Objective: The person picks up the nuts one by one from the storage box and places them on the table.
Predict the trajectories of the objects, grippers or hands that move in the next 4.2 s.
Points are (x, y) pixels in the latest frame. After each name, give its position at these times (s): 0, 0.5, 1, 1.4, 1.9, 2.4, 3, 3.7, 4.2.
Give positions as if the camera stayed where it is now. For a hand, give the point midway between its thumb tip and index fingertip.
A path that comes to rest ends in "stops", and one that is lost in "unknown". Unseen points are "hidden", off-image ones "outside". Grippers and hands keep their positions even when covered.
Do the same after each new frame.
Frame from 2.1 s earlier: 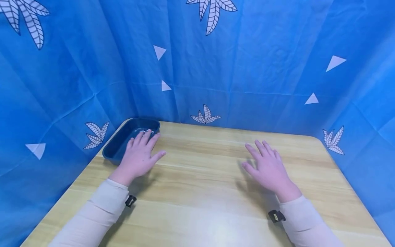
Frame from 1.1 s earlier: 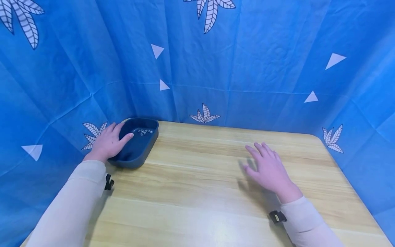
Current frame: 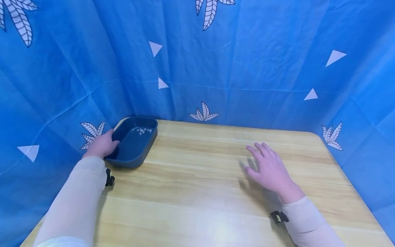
dark blue plastic storage box: (131, 142) (135, 145) (141, 147) (151, 150) (167, 155) (180, 160) (199, 171) (212, 185) (216, 187)
small silver metal nut: hidden hidden hidden hidden hidden hidden (199, 158) (208, 169) (210, 170)
left hand: (111, 135) (114, 140) (120, 141) (130, 144) (146, 149) (159, 154) (178, 159) (187, 172) (191, 159)
right hand: (244, 157) (243, 156) (243, 154) (243, 154) (243, 155) (241, 155) (238, 156) (235, 156) (230, 155)

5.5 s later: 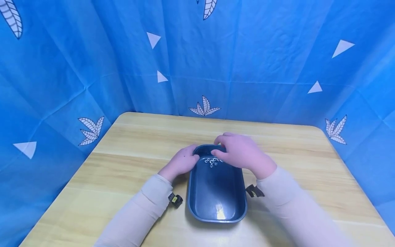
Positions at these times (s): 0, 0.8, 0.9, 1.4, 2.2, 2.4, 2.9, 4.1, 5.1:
silver metal nut: hidden hidden hidden hidden hidden hidden hidden (224, 147) (243, 150)
right hand: (211, 149) (210, 163) (211, 164) (214, 164) (216, 167) (216, 168) (216, 168) (223, 149) (242, 151)

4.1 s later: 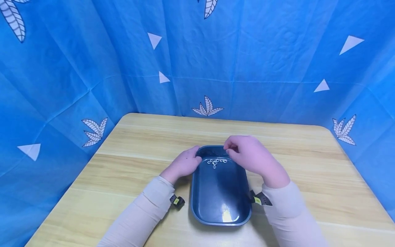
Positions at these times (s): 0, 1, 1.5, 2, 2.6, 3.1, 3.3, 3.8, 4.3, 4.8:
silver metal nut: (225, 149) (246, 151) (248, 158) (249, 159) stops
right hand: (225, 151) (245, 152) (246, 158) (249, 159) (248, 155) (243, 150) (238, 150) (223, 154) (213, 158) (210, 167)

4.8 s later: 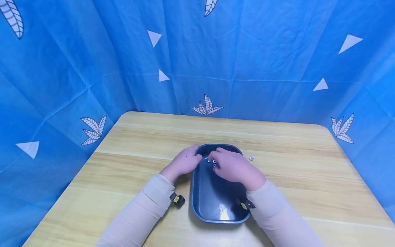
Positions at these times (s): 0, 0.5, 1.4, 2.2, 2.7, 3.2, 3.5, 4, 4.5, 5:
right hand: (210, 165) (212, 172) (216, 174) (221, 176) (222, 179) (219, 176) (220, 174) (225, 169) (233, 161) (238, 155)

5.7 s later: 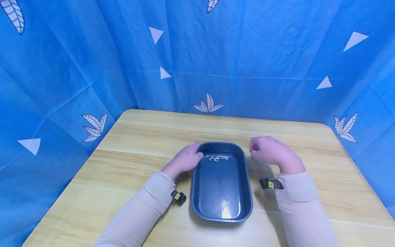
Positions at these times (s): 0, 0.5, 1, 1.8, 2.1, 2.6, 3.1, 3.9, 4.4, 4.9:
right hand: (251, 153) (259, 153) (257, 157) (256, 156) (257, 153) (256, 149) (246, 148) (216, 157) (210, 162) (213, 164)

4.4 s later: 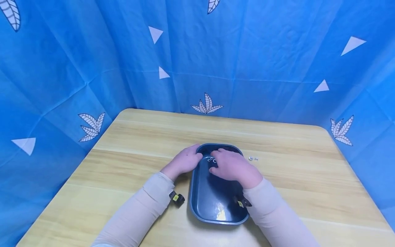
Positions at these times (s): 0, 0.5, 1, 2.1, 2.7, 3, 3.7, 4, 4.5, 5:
right hand: (208, 163) (211, 166) (213, 170) (221, 180) (217, 176) (219, 172) (232, 165) (240, 160) (253, 155) (258, 157)

